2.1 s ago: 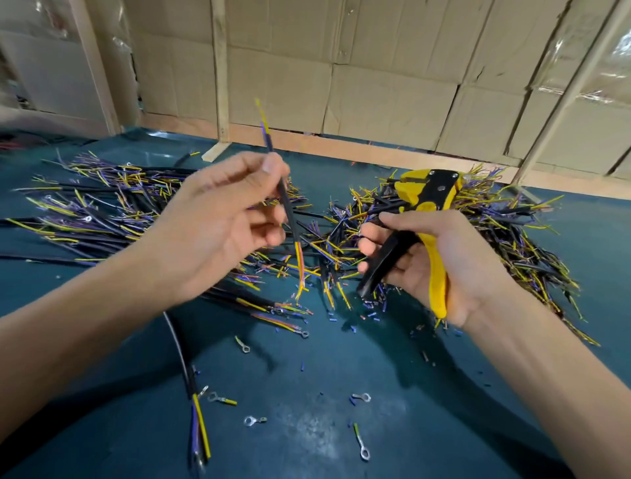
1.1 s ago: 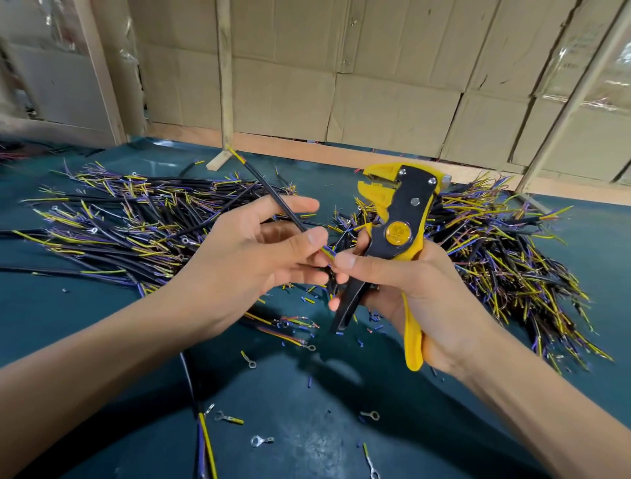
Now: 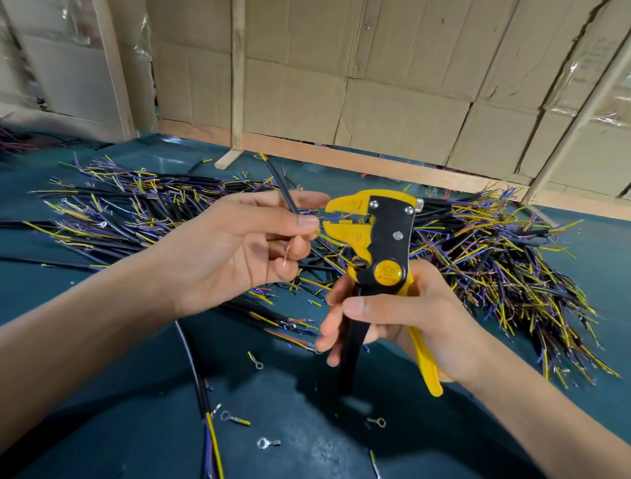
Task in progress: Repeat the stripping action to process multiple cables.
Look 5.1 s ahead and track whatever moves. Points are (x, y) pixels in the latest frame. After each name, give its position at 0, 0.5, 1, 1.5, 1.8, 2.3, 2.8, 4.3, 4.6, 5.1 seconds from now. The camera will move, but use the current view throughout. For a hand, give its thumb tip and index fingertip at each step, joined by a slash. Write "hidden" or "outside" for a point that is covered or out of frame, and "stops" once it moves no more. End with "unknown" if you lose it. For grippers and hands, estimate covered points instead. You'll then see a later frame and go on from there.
yellow and black wire stripper: (387, 273) (404, 266) (381, 273) (384, 277) (411, 262) (496, 215) (528, 199) (416, 244) (417, 243) (431, 239)
short black multicore cable: (293, 207) (294, 205) (273, 193) (248, 179) (257, 191) (390, 199) (434, 202) hidden hidden hidden
short black multicore cable: hidden hidden hidden hidden hidden hidden (271, 272) (279, 195) (307, 207) (306, 237)
left hand: (303, 225)/(319, 212) (314, 240)/(321, 210) unknown
right hand: (339, 307)/(324, 302) (345, 298)/(370, 320) (334, 299)/(324, 302) (332, 296)/(321, 296) (352, 288)/(356, 310) (432, 207)/(434, 211) (452, 200)/(462, 184) (348, 270)/(354, 256) (357, 262)/(370, 254) (386, 237)/(385, 243)

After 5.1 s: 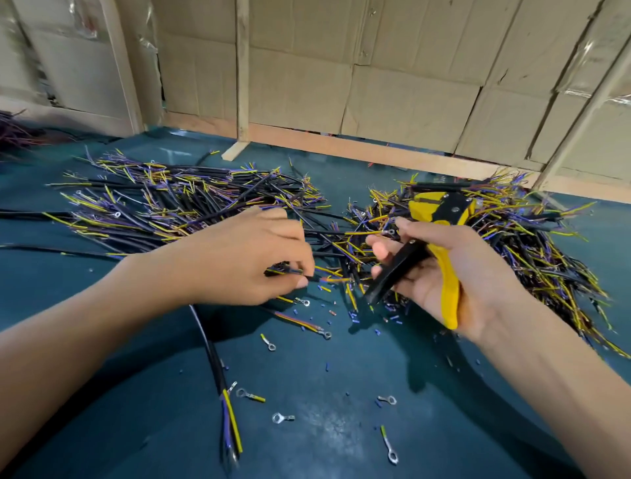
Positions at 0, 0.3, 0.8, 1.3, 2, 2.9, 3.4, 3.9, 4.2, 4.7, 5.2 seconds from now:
yellow and black wire stripper: (440, 225) (440, 223) (428, 228) (428, 230) (427, 227) (417, 229) (413, 229) (402, 234) (389, 240) (392, 249) (389, 253)
short black multicore cable: (286, 274) (302, 293) (299, 305) stops
short black multicore cable: hidden hidden hidden (245, 279) (294, 218) (315, 203) (320, 205) (282, 161) (258, 139) (266, 148) (263, 137)
left hand: (311, 277)/(311, 275) (294, 274)/(314, 257) (258, 272)/(282, 271) (254, 296)/(260, 286) (296, 186)/(304, 180) (341, 239)/(344, 219) (336, 251)/(350, 226) (310, 197)/(323, 171) (300, 175)/(304, 154) (309, 188)/(311, 168) (315, 180)/(310, 163)
right hand: (395, 223)/(394, 230) (389, 232)/(386, 235) (381, 242)/(376, 243) (381, 242)/(381, 245) (383, 238)/(377, 239) (352, 280)/(359, 247) (357, 268)/(361, 242) (379, 257)/(378, 224) (361, 256)/(354, 240) (356, 269)/(344, 265) (349, 283)/(344, 274)

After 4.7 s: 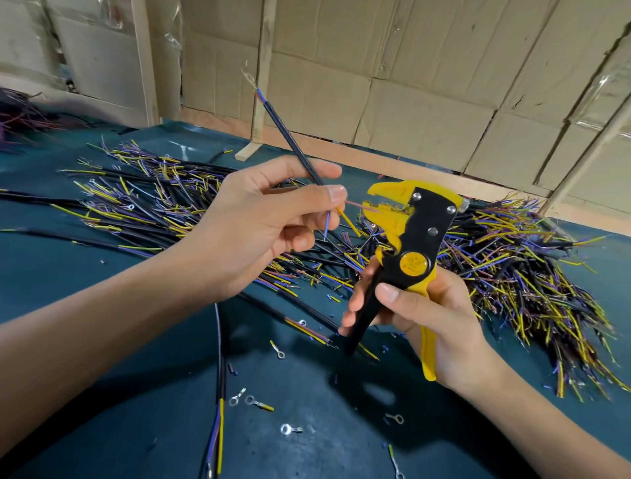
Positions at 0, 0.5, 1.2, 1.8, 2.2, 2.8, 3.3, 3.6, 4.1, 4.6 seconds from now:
yellow and black wire stripper: (413, 264) (410, 267) (407, 271) (407, 276) (408, 275) (428, 265) (475, 229) (575, 217) (545, 217) (453, 236)
short black multicore cable: (317, 316) (317, 316) (317, 316) (317, 316) (317, 316) (317, 316) (317, 316) (317, 316) (332, 287) (342, 310)
short black multicore cable: (299, 153) (298, 142) (270, 161) (255, 185) (257, 191) (256, 197) (320, 224) (470, 208) (471, 211) hidden
left hand: (339, 196)/(340, 176) (345, 189)/(341, 172) (330, 179)/(322, 168) (341, 191)/(326, 189) (343, 194)/(329, 195) (340, 194)/(324, 203) (360, 253)/(351, 250) (275, 289)/(289, 277) (297, 261)/(284, 261) (306, 317)/(297, 311)
right hand: (377, 281)/(361, 275) (368, 294)/(361, 284) (362, 295)/(347, 288) (361, 297)/(347, 290) (362, 299)/(347, 293) (381, 284)/(366, 292) (408, 243)/(413, 239) (509, 207)/(511, 211) (472, 224)/(493, 212) (407, 258)/(413, 255)

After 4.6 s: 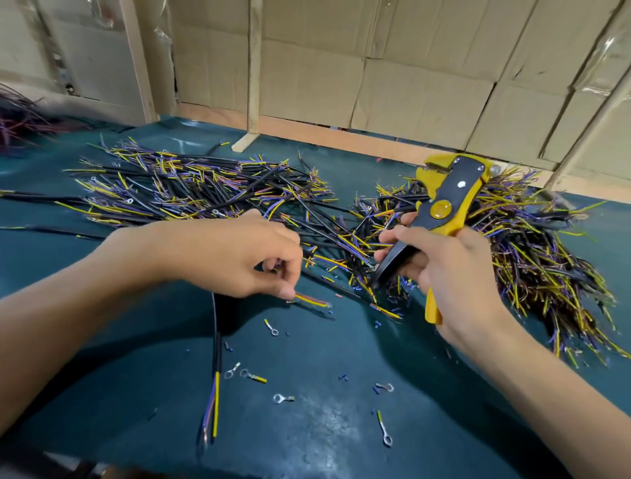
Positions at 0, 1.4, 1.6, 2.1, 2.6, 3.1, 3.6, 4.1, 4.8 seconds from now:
yellow and black wire stripper: (440, 209) (410, 218) (415, 222) (414, 227) (419, 217) (434, 199) (442, 200) (429, 203) hidden
black cable with ring terminal: (276, 288) (238, 228) hidden hidden hidden hidden hidden hidden hidden
black multicore cable: (217, 349) (216, 351) (245, 332) (282, 290) (284, 245) (288, 276) (316, 220) (313, 222) (261, 218)
left hand: (298, 296)/(289, 290) (208, 359)/(276, 323) (252, 331)/(255, 321) (293, 291)/(291, 291) (301, 232)/(297, 251) (306, 260)/(307, 273) (342, 212)/(350, 212) (330, 197)/(339, 199) (308, 171)/(302, 176)
right hand: (396, 234)/(401, 230) (369, 251)/(373, 239) (376, 248)/(373, 244) (374, 247)/(376, 250) (382, 243)/(378, 251) (365, 239)/(380, 220) (375, 234)/(382, 217) (362, 238)/(372, 221) unknown

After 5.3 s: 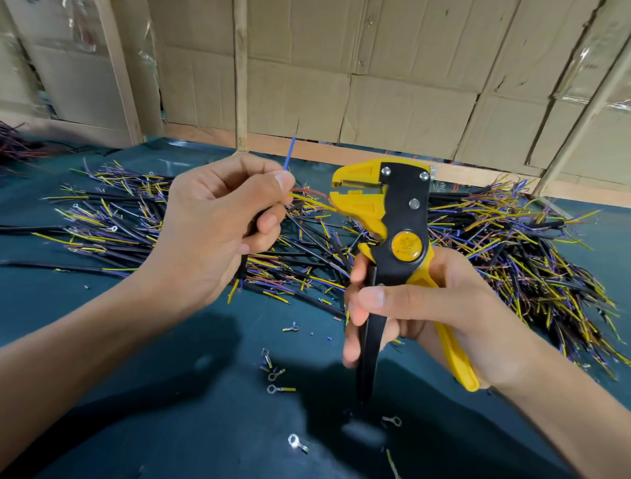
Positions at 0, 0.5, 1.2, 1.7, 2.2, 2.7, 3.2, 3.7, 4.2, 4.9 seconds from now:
yellow and black wire stripper: hidden (402, 246) (405, 248) (404, 255) (423, 249) (399, 262) (410, 254) (440, 224) (577, 198) (424, 239)
black multicore cable: (251, 232) (252, 248) (259, 262) (254, 272) (255, 268) (270, 227) (274, 220) (328, 243) (461, 198) hidden
black cable with ring terminal: hidden hidden hidden hidden hidden hidden hidden hidden (229, 254) (271, 208)
left hand: (283, 182)/(286, 194) (296, 176)/(303, 177) (308, 196)/(312, 204) (321, 204)/(318, 207) (315, 210)/(318, 207) (301, 205)/(304, 201) (306, 211)/(302, 202) (330, 240)/(334, 228) (248, 279)/(254, 269) (276, 186)/(296, 184)

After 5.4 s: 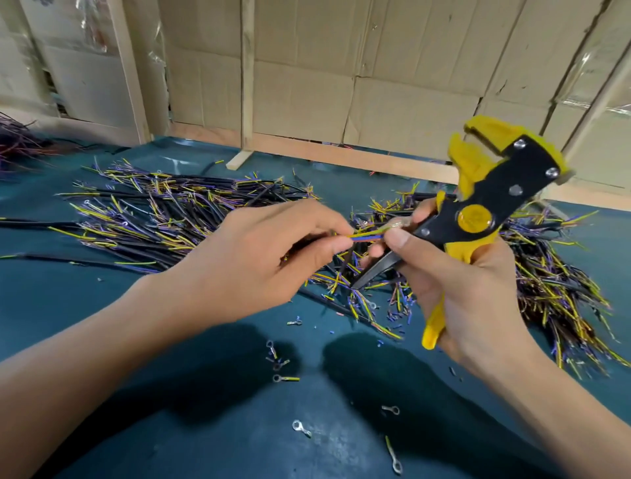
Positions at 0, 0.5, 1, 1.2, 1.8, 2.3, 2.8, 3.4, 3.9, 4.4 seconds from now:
yellow and black wire stripper: (474, 218) (501, 210) (428, 234) (415, 241) (416, 241) (408, 253) (397, 268) (402, 276) (416, 258) (439, 239)
black cable with ring terminal: (315, 240) (347, 246) (323, 197) (305, 190) (311, 192) (281, 168) (270, 165) (263, 155) (260, 177) (297, 211)
left hand: (339, 238)/(339, 230) (326, 263)/(343, 273) (330, 220)/(336, 216) (330, 218)/(320, 215) (333, 220)/(328, 225) (311, 188)/(308, 193) (300, 179)/(297, 186) (312, 181)/(304, 175) (308, 179)/(310, 189) (335, 220)/(333, 209)
right hand: (390, 238)/(410, 223) (419, 221)/(439, 211) (363, 260)/(375, 246) (350, 276)/(363, 253) (356, 268)/(363, 255) (357, 274)/(352, 273) (355, 287)/(345, 285) (354, 294)/(355, 300) (371, 275)/(357, 279) (358, 260)/(365, 243)

